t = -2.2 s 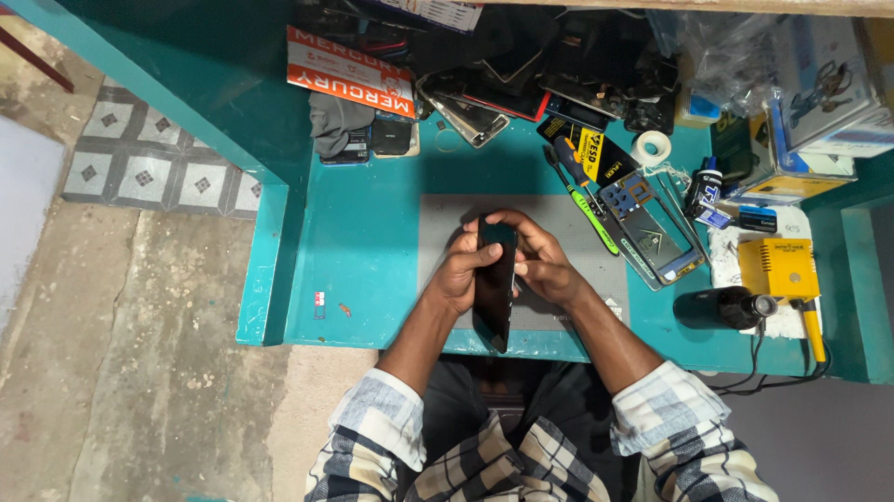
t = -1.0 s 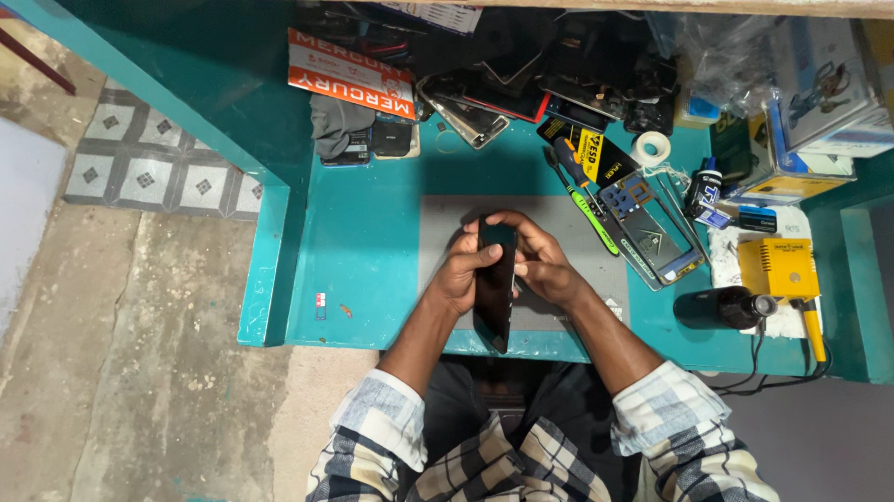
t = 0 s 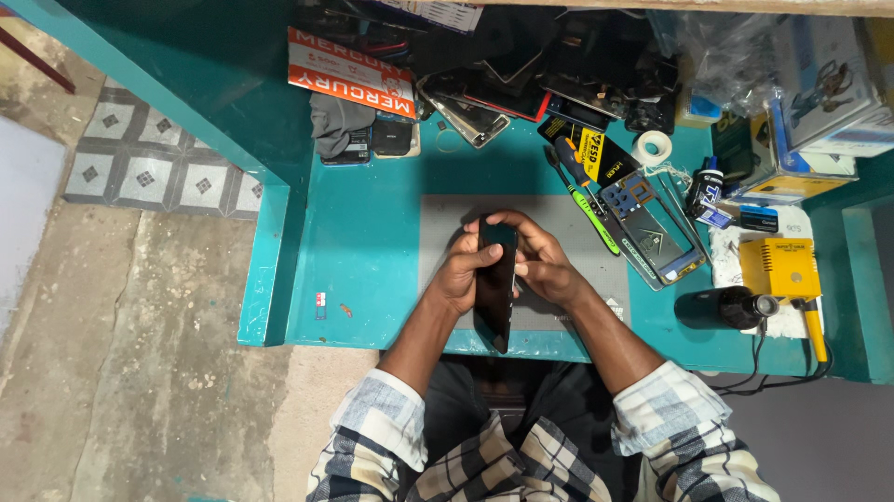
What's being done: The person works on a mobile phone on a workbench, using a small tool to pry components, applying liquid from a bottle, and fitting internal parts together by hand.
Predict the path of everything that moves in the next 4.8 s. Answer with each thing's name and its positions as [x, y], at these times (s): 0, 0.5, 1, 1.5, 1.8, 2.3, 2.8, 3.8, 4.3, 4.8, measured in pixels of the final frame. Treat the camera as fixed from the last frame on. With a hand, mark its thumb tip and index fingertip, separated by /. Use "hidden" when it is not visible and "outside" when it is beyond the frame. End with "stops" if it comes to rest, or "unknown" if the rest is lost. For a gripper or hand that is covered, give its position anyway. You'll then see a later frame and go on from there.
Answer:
black smartphone with exposed internals: [494, 286] [495, 285] [495, 286] [496, 286] [489, 277] [471, 272] [480, 274] [506, 264] [507, 268] [506, 260]
green and black cleaning brush: [583, 202] [583, 202] [583, 202] [583, 202] [583, 202] [583, 202] [583, 202] [583, 202] [583, 202] [555, 201]
left hand: [499, 246]/[512, 239] [498, 247]/[511, 240] [498, 247]/[512, 241] [498, 247]/[510, 243] [479, 243]/[493, 231] [448, 262]/[463, 241] [456, 274]/[476, 245] [471, 299]/[464, 231] [474, 297]/[462, 237] [476, 292]/[456, 232]
right hand: [522, 266]/[490, 218] [521, 267]/[489, 218] [521, 268]/[490, 217] [520, 268]/[490, 219] [517, 292]/[491, 216] [506, 321]/[487, 246] [513, 334]/[495, 246] [539, 298]/[526, 254] [558, 240]/[554, 211] [553, 209]/[559, 198]

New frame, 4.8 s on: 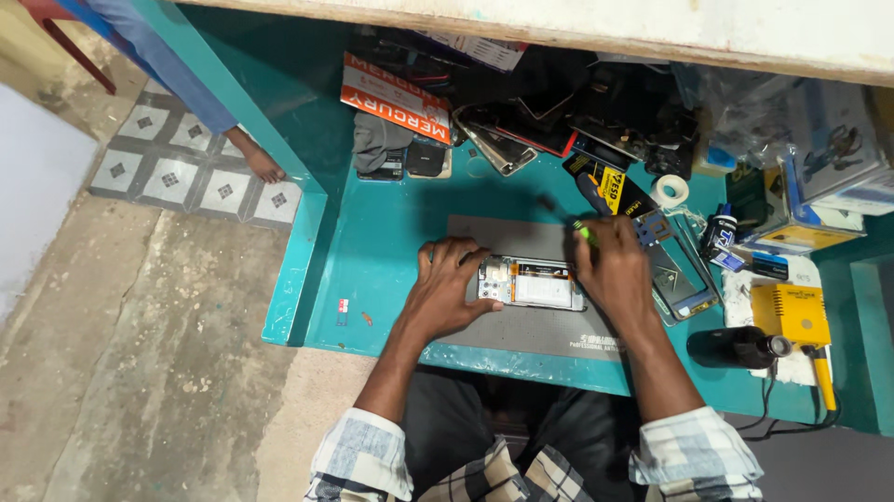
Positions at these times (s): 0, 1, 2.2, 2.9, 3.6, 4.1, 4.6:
green and black cleaning brush: [581, 230] [550, 285] [564, 280] [552, 281] [547, 271] [553, 270] [545, 280]
right hand: [579, 238]/[585, 228] [540, 298]/[517, 284] [551, 284]/[532, 270] [540, 288]/[518, 274] [539, 278]/[517, 262] [542, 272]/[526, 259] [534, 292]/[513, 280]

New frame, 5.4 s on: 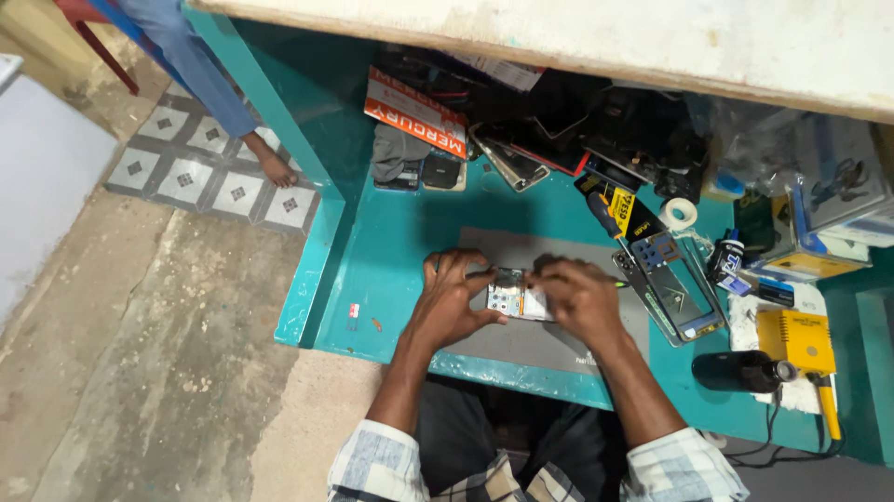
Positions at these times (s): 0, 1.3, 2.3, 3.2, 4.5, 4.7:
green and black cleaning brush: [562, 279] [572, 274] [570, 269] [561, 263] [560, 258] [552, 257]
right hand: [553, 289]/[532, 273] [566, 289]/[546, 279] [567, 279]/[542, 277] [561, 274]/[536, 259] [552, 262]/[534, 253] [546, 265]/[523, 258]

